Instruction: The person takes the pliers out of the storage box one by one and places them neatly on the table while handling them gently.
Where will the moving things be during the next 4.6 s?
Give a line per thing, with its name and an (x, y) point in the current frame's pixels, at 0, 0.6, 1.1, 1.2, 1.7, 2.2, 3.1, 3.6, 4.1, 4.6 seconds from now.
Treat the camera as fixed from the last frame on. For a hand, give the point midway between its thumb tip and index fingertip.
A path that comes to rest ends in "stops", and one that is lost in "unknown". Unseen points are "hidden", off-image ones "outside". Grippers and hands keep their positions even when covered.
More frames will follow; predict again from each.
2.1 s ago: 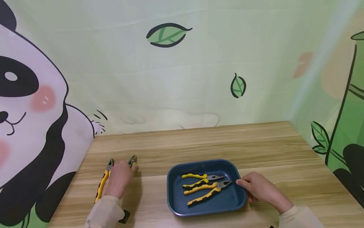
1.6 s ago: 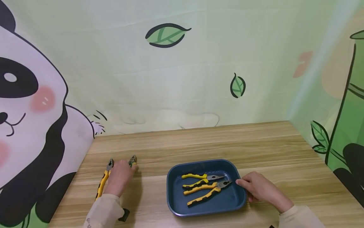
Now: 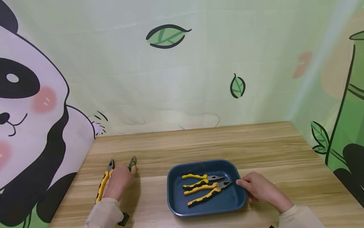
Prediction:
left hand: (135, 169) (135, 170) (135, 171) (136, 171) (135, 170) (134, 169) (132, 166) (133, 159) (134, 153) (131, 147)

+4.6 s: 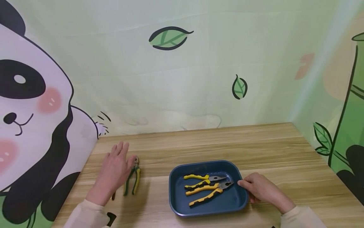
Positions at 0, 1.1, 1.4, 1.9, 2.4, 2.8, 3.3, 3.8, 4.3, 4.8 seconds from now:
left hand: (133, 147) (125, 132) (127, 131) (132, 132) (145, 133) (156, 135) (171, 138) (183, 141) (194, 147) (205, 155)

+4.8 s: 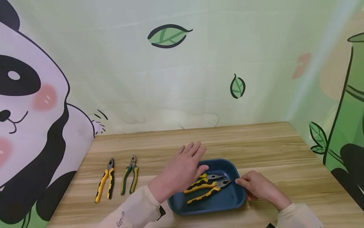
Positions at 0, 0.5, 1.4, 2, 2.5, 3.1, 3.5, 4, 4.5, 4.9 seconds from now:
left hand: (203, 154) (208, 163) (205, 183) (203, 186) (202, 185) (202, 184) (203, 187) (205, 187) (203, 191) (203, 192)

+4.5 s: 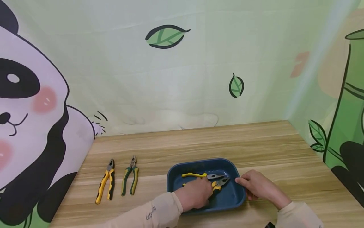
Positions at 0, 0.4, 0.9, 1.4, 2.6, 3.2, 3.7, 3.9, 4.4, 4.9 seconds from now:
yellow and black combination pliers: (209, 189) (209, 189) (209, 187) (208, 185) (210, 184) (211, 185) (209, 185) (208, 184) (208, 181) (207, 176)
left hand: (203, 190) (203, 192) (205, 189) (207, 184) (211, 180) (212, 178) (210, 178) (209, 177) (208, 175) (207, 170)

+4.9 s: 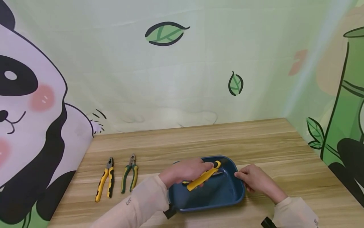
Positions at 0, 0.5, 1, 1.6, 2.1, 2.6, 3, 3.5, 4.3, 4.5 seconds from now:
yellow and black combination pliers: (206, 174) (205, 166) (202, 156) (199, 145) (193, 138) (195, 134) (199, 134) (199, 135) (193, 138) (190, 138)
left hand: (207, 168) (205, 159) (201, 151) (197, 142) (193, 136) (194, 138) (200, 134) (197, 135) (191, 137) (189, 138)

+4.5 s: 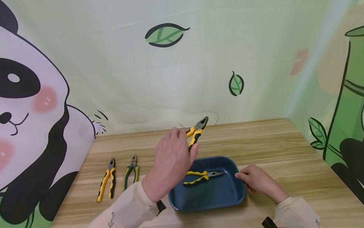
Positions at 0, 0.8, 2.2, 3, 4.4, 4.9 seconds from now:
yellow and black combination pliers: (190, 139) (176, 140) (157, 143) (147, 145) (131, 148) (127, 148)
left hand: (189, 138) (175, 141) (157, 144) (148, 146) (133, 149) (130, 148)

